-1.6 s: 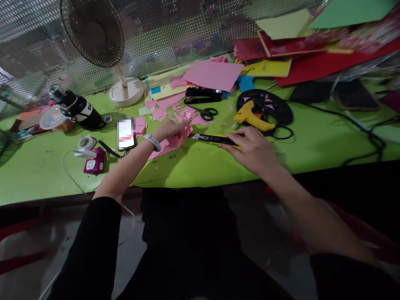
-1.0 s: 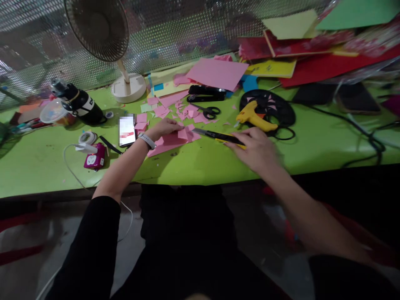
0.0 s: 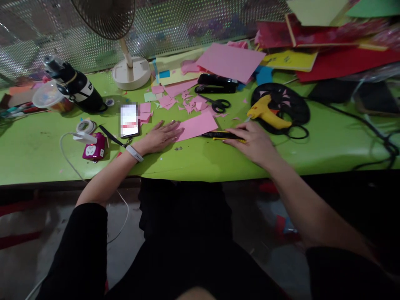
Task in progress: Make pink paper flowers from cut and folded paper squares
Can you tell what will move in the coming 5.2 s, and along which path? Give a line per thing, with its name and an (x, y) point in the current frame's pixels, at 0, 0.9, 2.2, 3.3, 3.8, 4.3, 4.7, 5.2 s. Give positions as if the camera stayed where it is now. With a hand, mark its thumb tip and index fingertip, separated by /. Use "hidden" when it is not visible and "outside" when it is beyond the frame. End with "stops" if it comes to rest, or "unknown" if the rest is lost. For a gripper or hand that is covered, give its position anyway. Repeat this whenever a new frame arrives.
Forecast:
black and yellow utility knife: (222, 135) (220, 139) (203, 145) (188, 147) (196, 146) (189, 147) (185, 148) (179, 149)
left hand: (175, 139)/(184, 128) (176, 139)/(184, 129) (164, 136)/(167, 136) (165, 136)/(167, 135) (171, 134)/(174, 134) (166, 140)/(169, 137) stops
right hand: (224, 138)/(221, 132) (224, 141)/(219, 136) (217, 146)/(212, 138) (203, 147)/(199, 140) (212, 146)/(206, 138) (203, 145)/(199, 139) (204, 148)/(199, 141) (196, 148)/(193, 142)

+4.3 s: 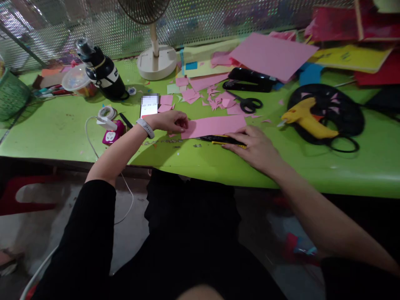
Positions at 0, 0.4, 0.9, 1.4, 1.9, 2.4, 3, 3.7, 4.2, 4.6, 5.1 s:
black and yellow utility knife: (222, 140) (221, 142) (213, 140) (235, 103) (188, 90) (182, 97) stops
folded pink paper: (214, 127) (214, 126) (213, 126) (213, 125) (203, 128) (207, 128) (205, 122) (210, 118) (201, 103) (204, 109) (211, 106)
left hand: (184, 133)/(187, 131) (183, 134)/(186, 131) (183, 133)/(186, 131) (191, 130)/(190, 121) (189, 136)/(192, 124) (186, 134)/(191, 125) (185, 118)/(191, 108) (195, 97)/(200, 116) (198, 109)/(200, 107) (195, 102)/(203, 104) (205, 116)/(205, 101)
right hand: (224, 143)/(220, 137) (225, 146)/(219, 139) (216, 145)/(212, 139) (232, 113)/(233, 109) (191, 96)/(193, 94) (194, 105)/(196, 106) (215, 128)/(226, 123) (217, 112)/(213, 109) (210, 121)/(208, 124) (206, 120)/(217, 127) (217, 109)/(222, 113)

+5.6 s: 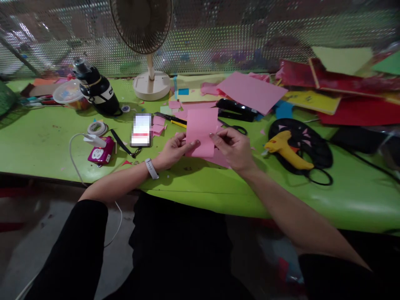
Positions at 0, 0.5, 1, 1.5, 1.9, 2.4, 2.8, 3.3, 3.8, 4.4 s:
folded pink paper: (201, 132) (203, 132) (203, 131) (197, 137) (195, 138) (205, 134) (205, 136) (204, 136) (203, 137) (198, 147)
left hand: (199, 142)/(198, 138) (200, 143)/(201, 134) (203, 159)/(202, 144) (200, 151)/(197, 135) (200, 152)/(197, 139) (195, 148)/(192, 132) (194, 149)/(192, 134) (195, 148)/(194, 135) (192, 147)/(191, 134) (190, 143)/(188, 139)
right hand: (208, 135)/(214, 142) (207, 136)/(214, 142) (210, 133)/(215, 141) (199, 150)/(203, 154) (199, 150)/(206, 155) (209, 147)/(215, 153) (201, 153)/(202, 153) (202, 150)/(204, 149) (213, 150)/(215, 151) (210, 160)/(212, 162)

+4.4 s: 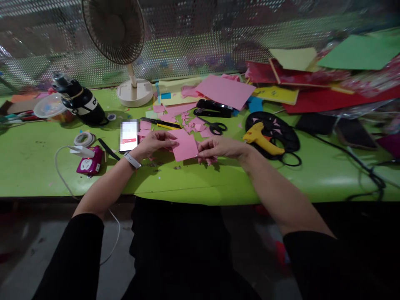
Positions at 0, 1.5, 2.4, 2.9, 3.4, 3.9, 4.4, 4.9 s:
black and yellow utility knife: (162, 123) (208, 138) (217, 155) (216, 155) (214, 156) (211, 160) (206, 165) (197, 165)
left hand: (177, 144)/(175, 141) (178, 152)/(171, 152) (177, 146)/(172, 145) (180, 157)/(190, 147) (179, 156)/(189, 148) (175, 151)/(188, 143) stops
right hand: (196, 158)/(200, 160) (220, 144)/(223, 138) (216, 158)/(218, 153) (217, 157)/(216, 152) (216, 158)/(213, 152) (215, 161)/(209, 154) (211, 165)/(206, 158) (207, 166)/(201, 160)

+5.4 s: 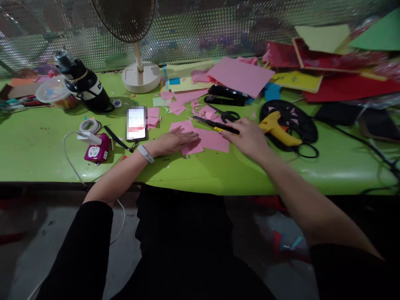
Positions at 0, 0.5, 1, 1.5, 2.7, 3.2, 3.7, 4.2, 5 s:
black and yellow utility knife: (217, 126) (240, 129) stops
folded pink paper: (193, 145) (190, 143) (189, 141) (205, 128) (191, 124) stops
left hand: (187, 144)/(201, 140) (175, 133)/(177, 124) (177, 132)/(176, 128) (179, 124)/(177, 125) (185, 120)/(187, 126) (190, 127)/(191, 124) (190, 127)/(188, 127) (190, 127)/(190, 124) (190, 127)/(191, 125)
right hand: (220, 131)/(220, 127) (185, 144)/(190, 137) (187, 144)/(189, 138) (207, 121)/(207, 122) (193, 124)/(202, 133) (193, 124)/(204, 133) (197, 117)/(205, 118) (195, 119)/(200, 127) (194, 122)/(197, 129)

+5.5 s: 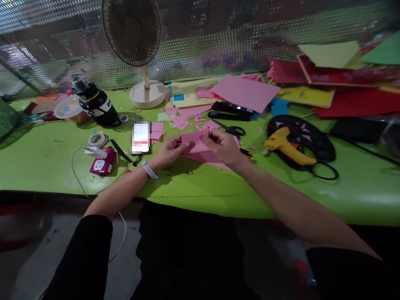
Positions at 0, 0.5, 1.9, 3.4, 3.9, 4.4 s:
left hand: (194, 144)/(194, 142) (195, 145)/(196, 143) (192, 145)/(190, 141) (190, 151)/(189, 134) (189, 151)/(188, 137) (190, 151)/(188, 139)
right hand: (199, 137)/(204, 144) (199, 135)/(205, 143) (192, 149)/(193, 141) (195, 145)/(199, 143) (197, 153)/(202, 153) (196, 150)/(205, 154)

